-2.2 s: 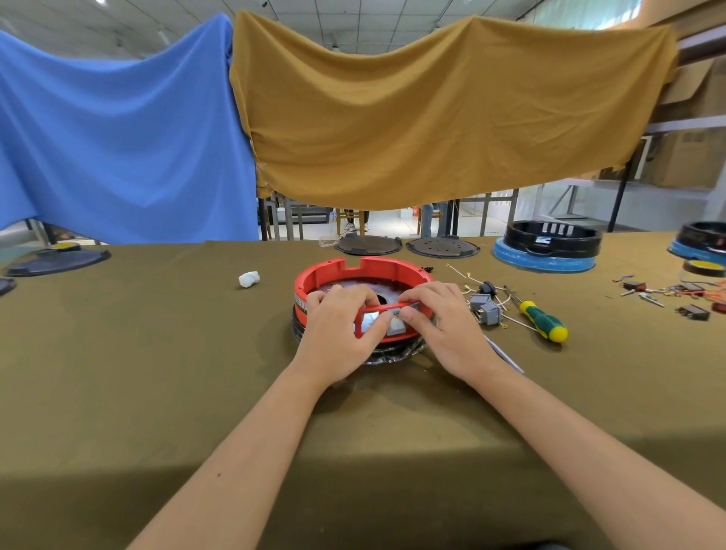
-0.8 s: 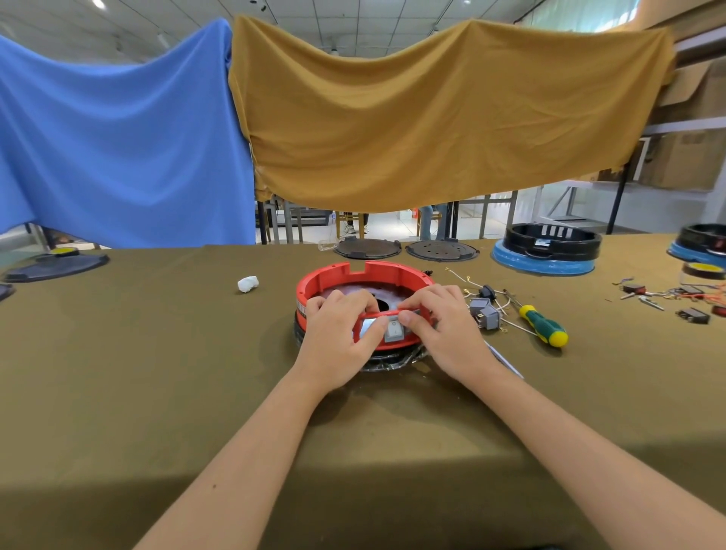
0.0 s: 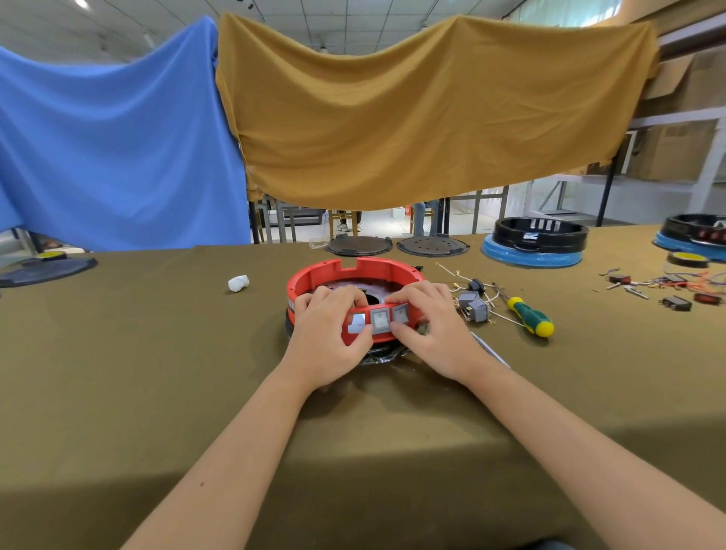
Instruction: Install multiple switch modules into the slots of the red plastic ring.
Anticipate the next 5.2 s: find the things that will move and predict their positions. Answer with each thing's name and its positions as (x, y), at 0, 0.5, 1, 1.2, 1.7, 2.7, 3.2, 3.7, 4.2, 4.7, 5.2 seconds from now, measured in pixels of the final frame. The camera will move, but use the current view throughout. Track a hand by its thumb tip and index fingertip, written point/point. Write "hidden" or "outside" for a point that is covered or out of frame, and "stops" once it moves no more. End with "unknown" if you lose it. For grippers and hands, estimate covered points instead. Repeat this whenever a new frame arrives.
gray rocker switch: (478, 311) (478, 311) (478, 311) (478, 311) (467, 303) (405, 288) (388, 303) (386, 300) (384, 304) (396, 303) (389, 314)
left hand: (368, 326)/(367, 309) (371, 311)/(369, 309) (373, 310)/(370, 311) (370, 310)/(370, 306) (364, 302)/(362, 306) (376, 312)/(372, 295) (387, 312)/(378, 299) (379, 306)/(376, 294) (375, 305)/(376, 300) (344, 299)/(357, 301) (352, 299)/(362, 302)
right hand: (391, 320)/(387, 300) (386, 308)/(386, 301) (386, 309)/(386, 300) (413, 287)/(408, 279) (466, 310)/(466, 293) (404, 297)/(396, 276) (392, 314)/(383, 281) (389, 314)/(390, 296) (381, 317)/(388, 302) (404, 301)/(398, 292) (399, 307)/(391, 309)

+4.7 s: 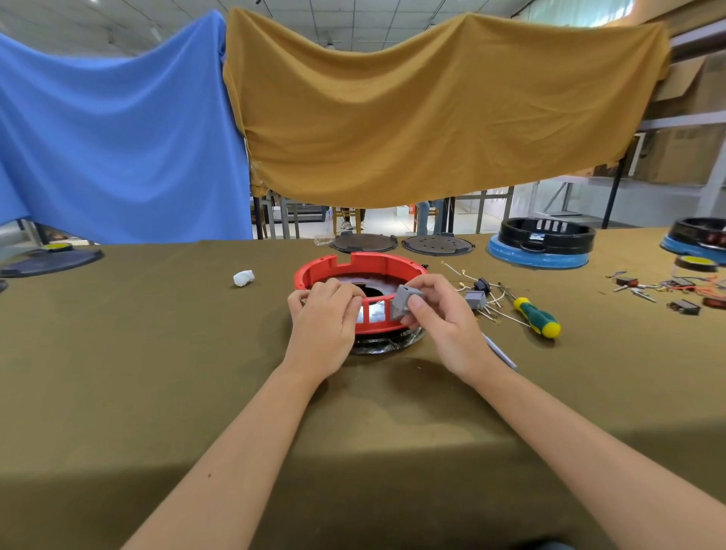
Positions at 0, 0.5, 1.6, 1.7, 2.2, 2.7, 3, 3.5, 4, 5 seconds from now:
gray rocker switch: (404, 301) (396, 312) (393, 320) stops
left hand: (351, 296)/(363, 298) (359, 296)/(368, 299) (387, 313)/(380, 301) (386, 312)/(380, 300) (383, 308)/(379, 298) (383, 307)/(379, 303) (386, 307)/(380, 303) (384, 305)/(379, 304) (383, 303)/(380, 307) (378, 323)/(381, 303)
right hand: (411, 299)/(405, 290) (405, 304)/(398, 307) (395, 306)/(399, 306) (395, 306)/(400, 304) (403, 305)/(395, 288) (399, 307)/(395, 294) (400, 306)/(397, 293) (397, 306)/(397, 296) (396, 306)/(396, 297) (398, 320)/(397, 300)

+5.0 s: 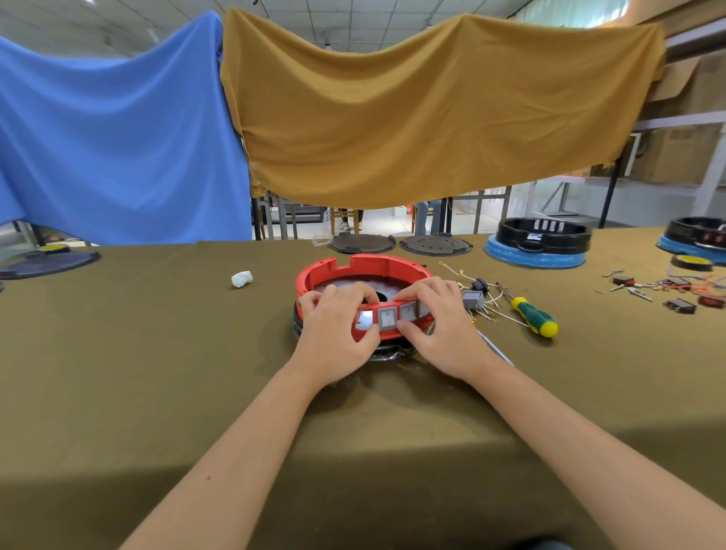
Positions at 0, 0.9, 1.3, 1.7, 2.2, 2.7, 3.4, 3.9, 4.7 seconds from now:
gray rocker switch: (387, 318) (398, 308) stops
gray rocker switch: (472, 298) hidden hidden (440, 279) (412, 287) (386, 303) (396, 298) stops
left hand: (376, 323)/(380, 304) (377, 301)/(379, 303) (351, 304)/(367, 299) (358, 298)/(369, 302) (380, 307)/(377, 289) (379, 301)/(378, 291) (361, 298)/(369, 296) (387, 314)/(381, 295) (383, 312)/(380, 288)
right hand: (396, 320)/(395, 300) (465, 295)/(464, 262) (456, 289)/(458, 277) (416, 287)/(440, 264) (398, 293)/(406, 274) (381, 312)/(382, 286) (394, 302)/(388, 290) (386, 307)/(385, 286) (385, 307)/(381, 284)

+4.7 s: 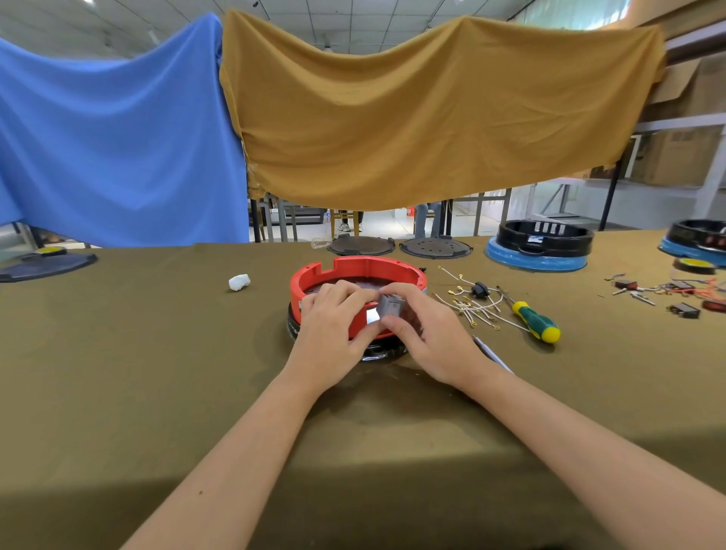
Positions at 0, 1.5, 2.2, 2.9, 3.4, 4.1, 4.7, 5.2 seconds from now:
gray rocker switch: (390, 306) (384, 319) stops
left hand: (381, 317)/(379, 293) (363, 307)/(371, 301) (376, 311)/(373, 303) (375, 307)/(372, 311) (372, 322)/(375, 306) (372, 310)/(373, 306) (374, 311)/(372, 309) (369, 306)/(373, 306)
right hand: (384, 313)/(380, 289) (381, 325)/(382, 307) (378, 323)/(388, 293) (392, 303)/(386, 297) stops

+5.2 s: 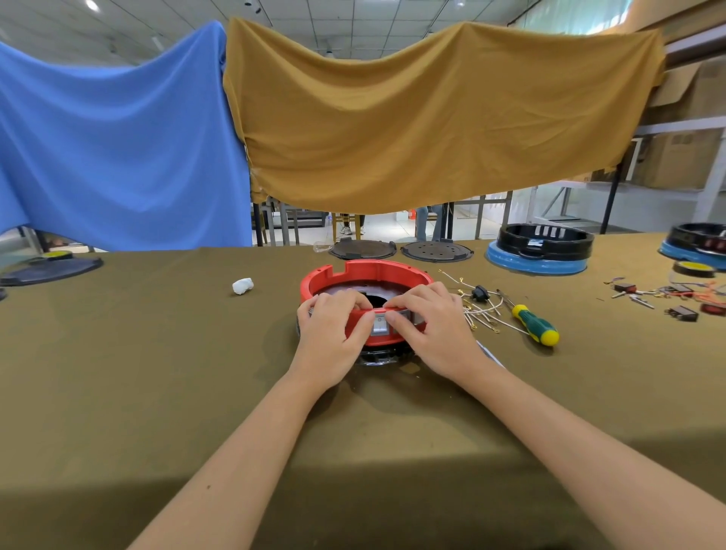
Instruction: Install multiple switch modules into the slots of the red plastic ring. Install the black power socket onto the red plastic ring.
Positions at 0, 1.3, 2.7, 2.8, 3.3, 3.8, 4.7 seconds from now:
red plastic ring: (366, 303) (367, 292) (377, 325) stops
gray rocker switch: (380, 324) (352, 308) stops
black power socket: (479, 294) (479, 288) (375, 246) (375, 247) (366, 245) (369, 240) (368, 249)
left hand: (370, 310)/(375, 309) (329, 301)/(327, 281) (352, 264)/(358, 265) (357, 260)/(361, 253) (364, 248)/(365, 252) (360, 250)/(362, 242) (358, 252)/(365, 250)
right hand: (389, 309)/(385, 303) (486, 286)/(479, 285) (377, 257)/(373, 244) (377, 261)/(372, 241) (374, 257)/(366, 242) (370, 252)/(372, 241) (378, 241)/(368, 249)

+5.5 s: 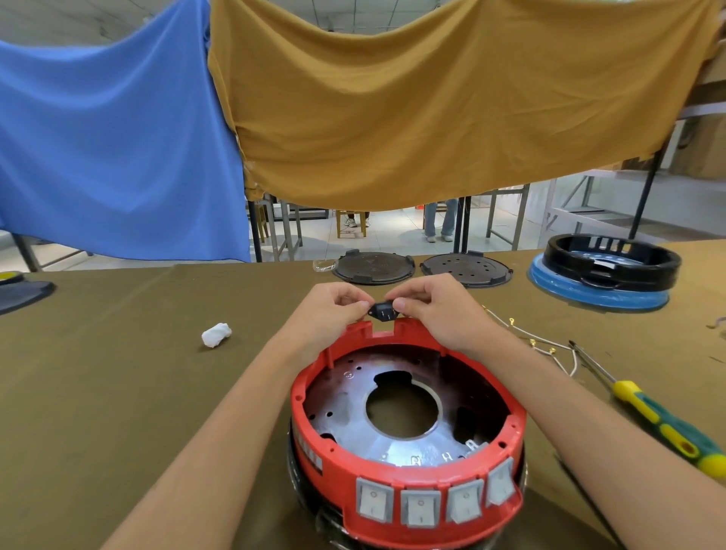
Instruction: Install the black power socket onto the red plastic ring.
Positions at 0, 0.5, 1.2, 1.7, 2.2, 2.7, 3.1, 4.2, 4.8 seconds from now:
black power socket: (383, 310) (388, 303) (380, 295) (394, 284) (392, 280) (385, 305) (381, 312) (379, 316) (383, 325)
left hand: (368, 301)/(375, 304) (370, 295)/(381, 303) (365, 276)/(383, 283) (387, 302)/(385, 286) (374, 293)/(380, 287) (377, 302)/(377, 301) (371, 309)/(376, 308) (364, 314)/(371, 312) (372, 317)/(374, 320)
right hand: (395, 300)/(383, 296) (399, 287)/(385, 294) (396, 300)/(375, 294) (398, 295)/(388, 283) (390, 290)/(390, 284) (389, 298)/(387, 296) (385, 308)/(379, 303) (381, 316)/(375, 306) (392, 321)/(374, 316)

